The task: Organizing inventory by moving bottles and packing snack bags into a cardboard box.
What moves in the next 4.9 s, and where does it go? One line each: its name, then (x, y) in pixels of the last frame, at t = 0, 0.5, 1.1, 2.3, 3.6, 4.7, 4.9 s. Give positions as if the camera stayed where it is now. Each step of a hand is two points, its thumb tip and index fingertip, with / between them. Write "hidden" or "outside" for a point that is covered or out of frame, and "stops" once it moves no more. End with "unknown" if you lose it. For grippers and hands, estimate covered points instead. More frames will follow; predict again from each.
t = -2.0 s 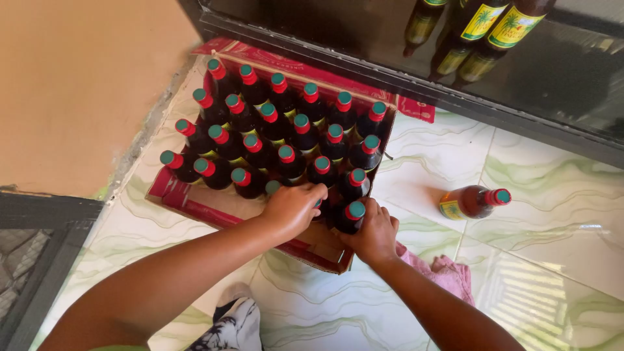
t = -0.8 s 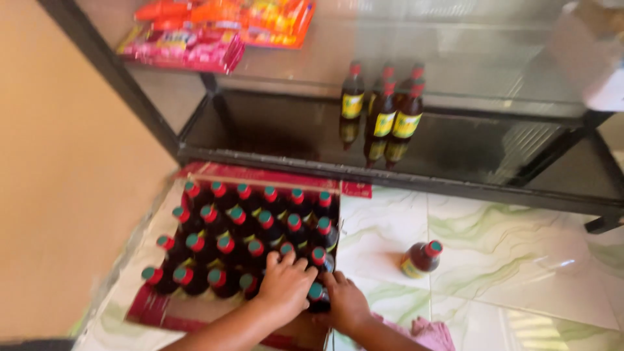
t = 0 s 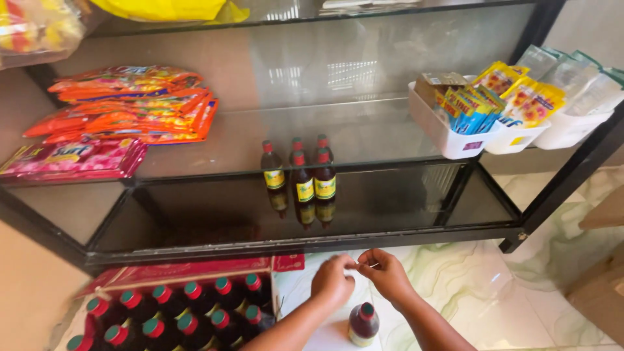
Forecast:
dark sauce bottle with red and teal cap: (302, 180) (303, 187) (307, 183) (386, 220) (405, 234) outside outside
dark sauce bottle with red and teal cap: (325, 177) (325, 177) (325, 177) (332, 180) (342, 236) outside outside
left hand: (350, 279)/(353, 267) (314, 205)/(290, 188) (315, 194)/(290, 179) (344, 191)/(314, 172) (349, 256)/(332, 215) outside outside
right hand: (360, 266)/(360, 262) (365, 253)/(371, 239) (365, 249)/(372, 234) (367, 243)/(384, 220) (384, 250)/(405, 229) outside outside

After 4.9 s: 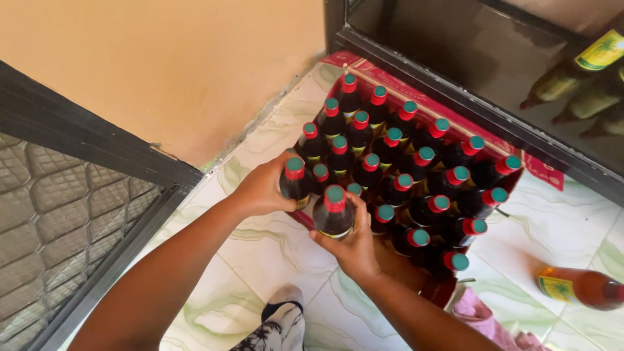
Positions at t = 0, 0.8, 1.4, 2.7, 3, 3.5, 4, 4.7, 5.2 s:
dark sauce bottle with red and teal cap: (333, 214) (318, 209) (310, 211) (312, 207) (310, 210) (307, 210) (316, 204) (304, 207) (304, 207)
dark sauce bottle with red and teal cap: (295, 182) (292, 191) (284, 189) (283, 185) (283, 189) (285, 191) stops
left hand: (296, 205)/(302, 166) (297, 213)/(300, 177) (285, 212)/(287, 176) (294, 202)/(283, 172) (292, 200)/(279, 178) (292, 204)/(282, 181) (293, 208)/(286, 180) (293, 206)/(280, 185) (297, 207)/(283, 177)
right hand: (311, 236)/(342, 194) (305, 225)/(329, 192) (294, 225)/(318, 197) (297, 218)/(319, 196) (298, 221)/(316, 196) (298, 226)/(304, 194) (315, 217)/(321, 195) (288, 196)/(290, 178) (307, 223)/(310, 207)

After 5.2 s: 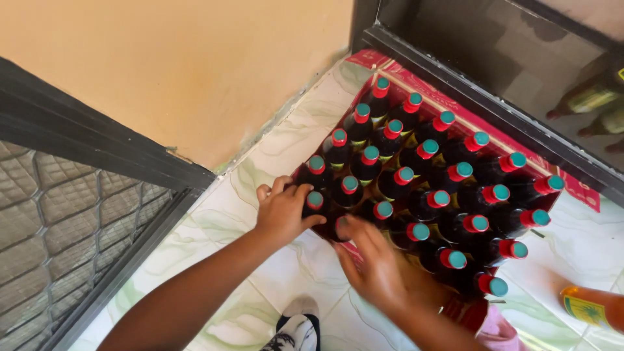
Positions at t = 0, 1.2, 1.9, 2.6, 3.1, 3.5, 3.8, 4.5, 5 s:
dark sauce bottle with red and teal cap: (315, 203) (308, 201) (313, 207) (287, 197) stops
left hand: (324, 222)/(310, 190) (340, 226)/(341, 226) (313, 217)/(306, 200) (472, 243)/(480, 234) outside outside outside outside outside
right hand: (339, 245)/(343, 228) (343, 255)/(336, 243) (339, 255)/(334, 244) (433, 254)/(422, 242) outside outside outside outside outside

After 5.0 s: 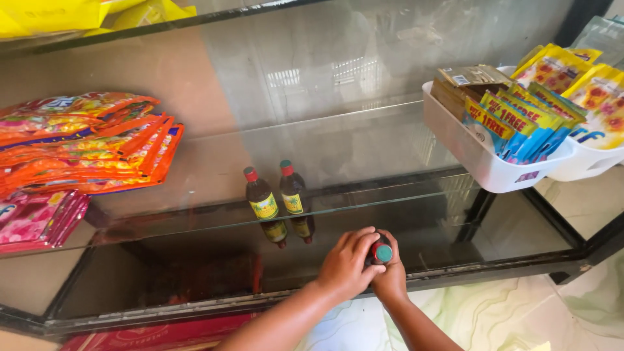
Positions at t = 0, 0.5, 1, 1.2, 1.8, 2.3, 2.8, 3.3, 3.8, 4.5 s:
dark sauce bottle with red and teal cap: (378, 253) (369, 248) (368, 246) (367, 249) (374, 325) outside outside outside outside outside
dark sauce bottle with red and teal cap: (292, 189) (294, 177) (296, 186) (311, 215) outside outside outside outside outside outside
left hand: (380, 267)/(374, 234) (304, 180)/(270, 164) (306, 185)/(285, 175) (320, 211)/(305, 190) outside/(291, 319) outside outside outside outside outside
right hand: (359, 263)/(376, 230) (352, 263)/(373, 233) (352, 262)/(373, 233) (350, 261)/(373, 231) (364, 318)/(377, 275) outside outside outside outside outside

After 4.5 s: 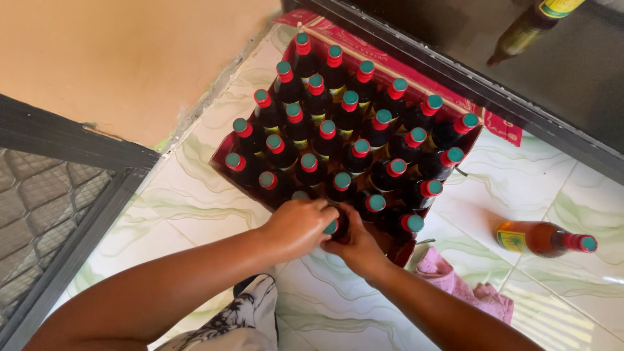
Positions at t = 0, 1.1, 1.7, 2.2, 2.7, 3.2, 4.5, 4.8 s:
dark sauce bottle with red and teal cap: (560, 7) (560, 7) (560, 7) (560, 7) (560, 7) outside outside (596, 229)
left hand: (328, 241)/(330, 219) (318, 237)/(325, 214) (487, 151)/(491, 132) (542, 77)/(534, 35) (564, 36)/outside (573, 20)/outside (610, 198)/outside (582, 255)/(591, 194)
right hand: (323, 245)/(336, 205) (336, 256)/(340, 210) (493, 152)/(502, 131) (542, 127)/(608, 79) (546, 115)/(619, 81) (530, 126)/(591, 88) (594, 234)/outside (557, 271)/(610, 224)

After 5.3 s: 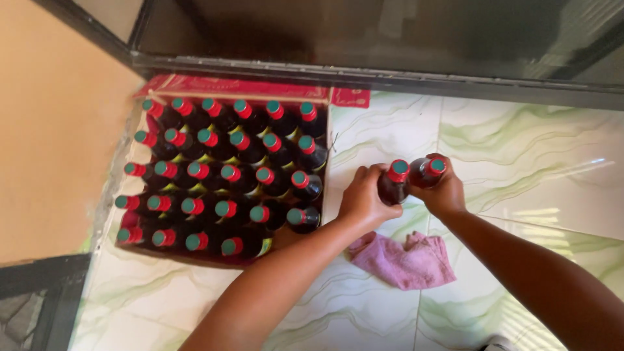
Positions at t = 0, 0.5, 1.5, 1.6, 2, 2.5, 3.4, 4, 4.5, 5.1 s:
dark sauce bottle with red and teal cap: (393, 184) (307, 208) (265, 254) (267, 254) (270, 257) (275, 253) (277, 256) (282, 256) (269, 261) hidden
amber bottle with yellow label: (426, 173) (401, 193) (279, 244) (280, 245) (276, 247) (269, 246) (275, 260) (281, 267) (274, 262) (351, 205)
left hand: (398, 206)/(386, 168) (314, 237)/(304, 186) (261, 269)/(259, 234) (264, 270)/(261, 234) (262, 274)/(267, 238) (264, 269)/(270, 241) (268, 265)/(258, 258) (271, 265)/(265, 262) (261, 273)/(258, 257) (354, 219)/(349, 167)
right hand: (406, 187)/(429, 159) (400, 214)/(409, 167) (301, 270)/(298, 216) (302, 271)/(299, 216) (298, 271)/(293, 218) (293, 268)/(286, 218) (294, 281)/(293, 229) (300, 286)/(297, 234) (302, 287)/(295, 233) (366, 225)/(376, 170)

